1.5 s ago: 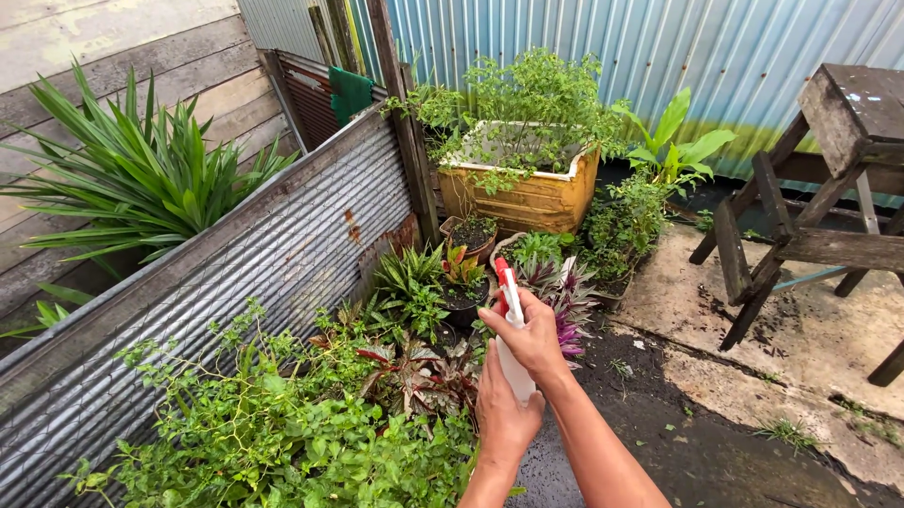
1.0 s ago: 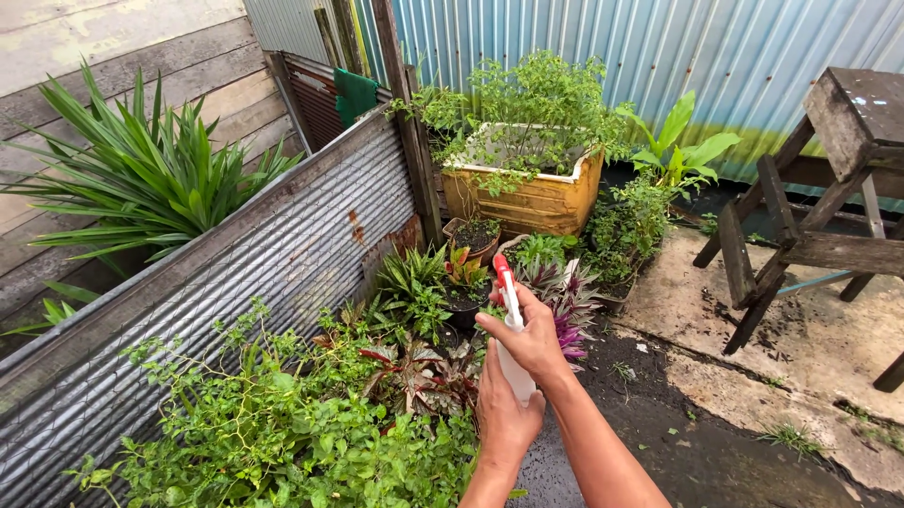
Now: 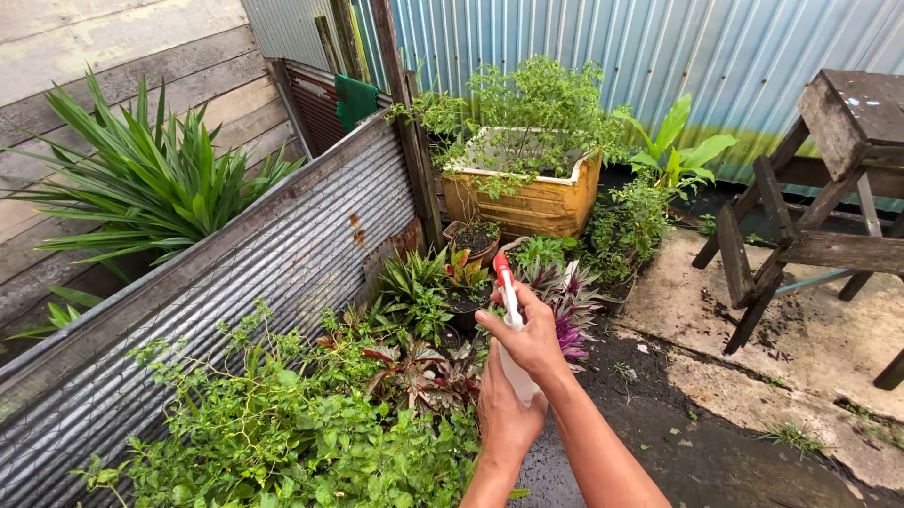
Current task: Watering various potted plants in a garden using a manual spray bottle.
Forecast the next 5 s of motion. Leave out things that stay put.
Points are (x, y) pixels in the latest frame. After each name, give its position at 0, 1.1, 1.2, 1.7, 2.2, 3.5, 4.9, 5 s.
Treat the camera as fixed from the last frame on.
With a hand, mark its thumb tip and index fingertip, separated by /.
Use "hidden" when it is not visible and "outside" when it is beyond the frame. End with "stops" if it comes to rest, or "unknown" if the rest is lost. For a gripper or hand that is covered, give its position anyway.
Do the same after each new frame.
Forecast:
white spray bottle with red nozzle: (513, 336) (520, 345) (519, 344) (531, 345) (530, 348) (546, 359) (650, 343) (654, 341)
left hand: (539, 394)/(496, 342) (550, 402)/(504, 352) (546, 402)/(503, 353) (542, 411)/(509, 357) (544, 412)/(509, 360) (554, 433)/(521, 372) (669, 414)/(620, 354) (678, 413)/(626, 354)
right hand: (482, 318)/(492, 301) (488, 322)/(497, 306) (488, 322)/(499, 308) (504, 315)/(515, 309) (502, 319)/(515, 314) (517, 333)/(531, 320) (623, 313)/(636, 298) (630, 313)/(640, 299)

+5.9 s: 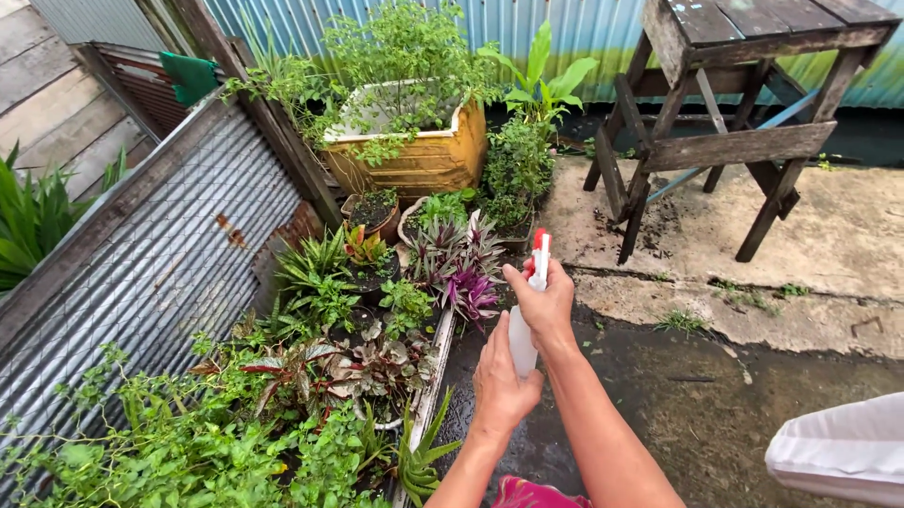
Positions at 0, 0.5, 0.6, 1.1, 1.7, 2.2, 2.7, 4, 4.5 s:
white spray bottle with red nozzle: (530, 308) (531, 311) (531, 310) (538, 314) (540, 315) (538, 317) (536, 321) (532, 331) (529, 329)
left hand: (533, 373)/(503, 319) (538, 378)/(506, 326) (541, 378)/(507, 326) (545, 380)/(513, 329) (545, 383)/(515, 331) (544, 383)/(513, 331) (542, 386)/(513, 335) (536, 396)/(508, 344) (537, 393)/(508, 343)
right hand: (509, 273)/(523, 268) (509, 279)/(523, 271) (509, 279)/(525, 268) (517, 280)/(530, 274) (521, 283)/(534, 279) (519, 285)/(530, 283) (517, 287)/(529, 287) (514, 297)/(524, 301) (508, 297)/(519, 292)

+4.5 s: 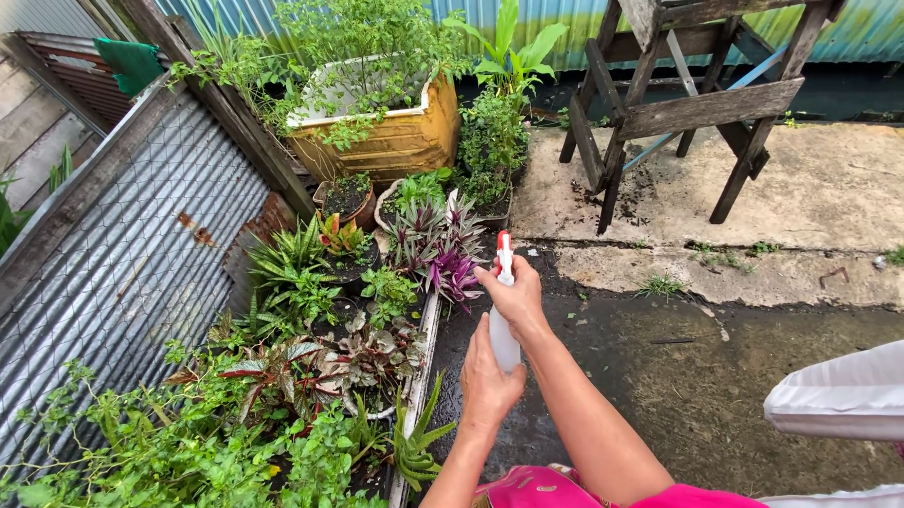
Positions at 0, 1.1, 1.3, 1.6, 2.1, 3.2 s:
white spray bottle with red nozzle: (504, 303) (513, 302) (515, 300) (517, 298) (520, 295) (520, 291)
left hand: (516, 366)/(484, 319) (528, 370)/(492, 315) (531, 369)/(494, 314) (529, 364)/(494, 311) stops
right hand: (481, 273)/(491, 266) (491, 267)/(504, 266) (489, 265)/(507, 261) (496, 267)/(504, 262) (501, 262)/(511, 258) (501, 260)/(508, 256)

